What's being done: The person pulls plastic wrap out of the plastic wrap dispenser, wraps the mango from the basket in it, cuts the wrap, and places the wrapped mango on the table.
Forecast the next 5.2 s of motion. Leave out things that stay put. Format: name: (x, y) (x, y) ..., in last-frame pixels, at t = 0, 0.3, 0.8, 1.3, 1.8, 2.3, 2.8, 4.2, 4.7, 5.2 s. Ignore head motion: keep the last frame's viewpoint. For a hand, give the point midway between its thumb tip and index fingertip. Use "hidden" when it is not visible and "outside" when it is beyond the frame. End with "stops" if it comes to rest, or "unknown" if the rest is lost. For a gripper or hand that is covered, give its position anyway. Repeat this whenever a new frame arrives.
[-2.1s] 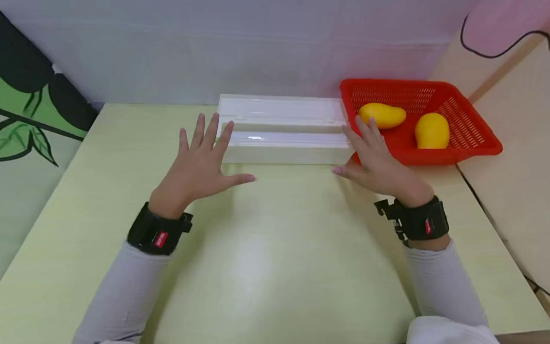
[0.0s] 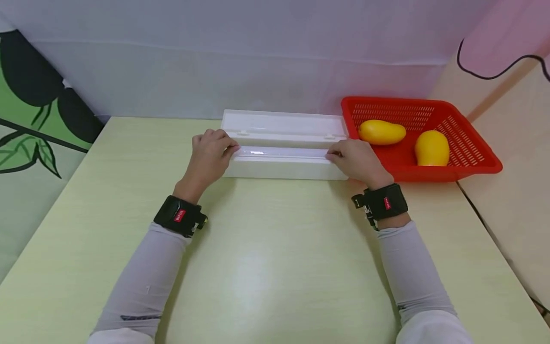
right hand: (318, 158) (314, 156) (302, 152) (296, 150) (305, 145) (307, 143) (311, 147) (317, 144) (322, 143) (325, 140)

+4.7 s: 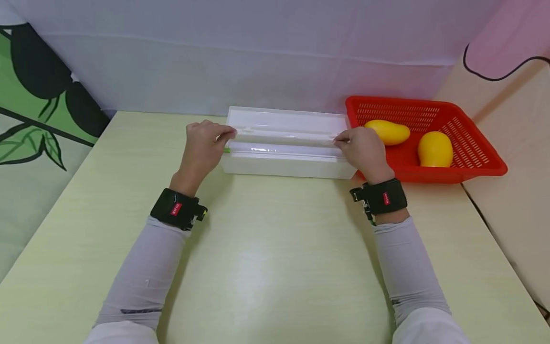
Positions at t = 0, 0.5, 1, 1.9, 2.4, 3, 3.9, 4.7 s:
clear plastic wrap sheet: (284, 143) (285, 143) (285, 142) (287, 142) (289, 142) (290, 141) (291, 134) (290, 132)
left hand: (228, 134) (228, 132) (224, 130) (223, 126) (223, 126) (219, 122) (216, 115) (213, 112)
right hand: (328, 143) (331, 141) (331, 138) (331, 143) (338, 143) (345, 130) (352, 115) (357, 112)

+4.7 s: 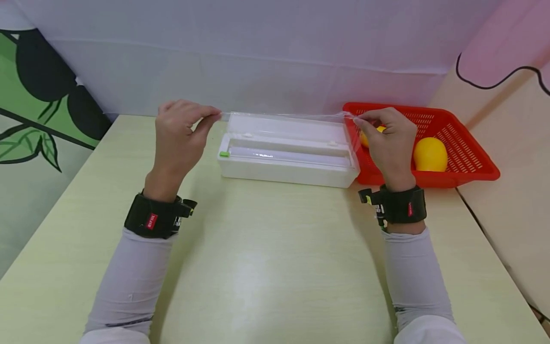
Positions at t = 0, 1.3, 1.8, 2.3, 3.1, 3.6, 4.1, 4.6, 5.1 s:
left hand: (213, 115) (209, 108) (207, 105) (205, 103) (199, 101) (196, 101) (193, 98) (190, 100) (188, 100)
right hand: (352, 116) (360, 110) (367, 109) (371, 108) (378, 105) (380, 107) (380, 109) (383, 109) (386, 109)

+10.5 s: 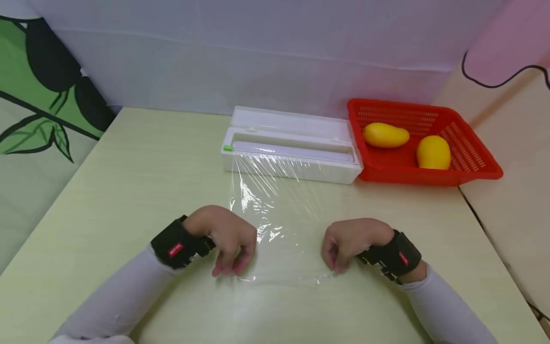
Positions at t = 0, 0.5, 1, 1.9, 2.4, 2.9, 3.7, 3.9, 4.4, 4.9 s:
left hand: (221, 270) (223, 274) (228, 269) (239, 154) (234, 155) stops
right hand: (327, 271) (326, 268) (325, 266) (327, 262) (336, 204) (387, 147) (422, 131) (421, 140) (420, 151) (418, 156)

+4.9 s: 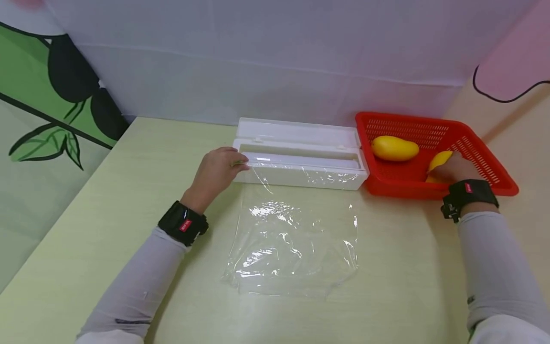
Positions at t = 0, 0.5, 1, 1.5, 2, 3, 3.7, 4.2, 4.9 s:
yellow mango: (440, 166) (434, 162) (433, 142) (399, 123) (362, 133) (312, 206) (307, 233) stops
left hand: (241, 166) (241, 167) (240, 166) (240, 163) (240, 163) (245, 165) (267, 204) (283, 232) (276, 229)
right hand: (430, 168) (428, 155) (425, 132) (390, 115) (350, 133) (304, 207) (300, 234) (297, 239) (340, 257)

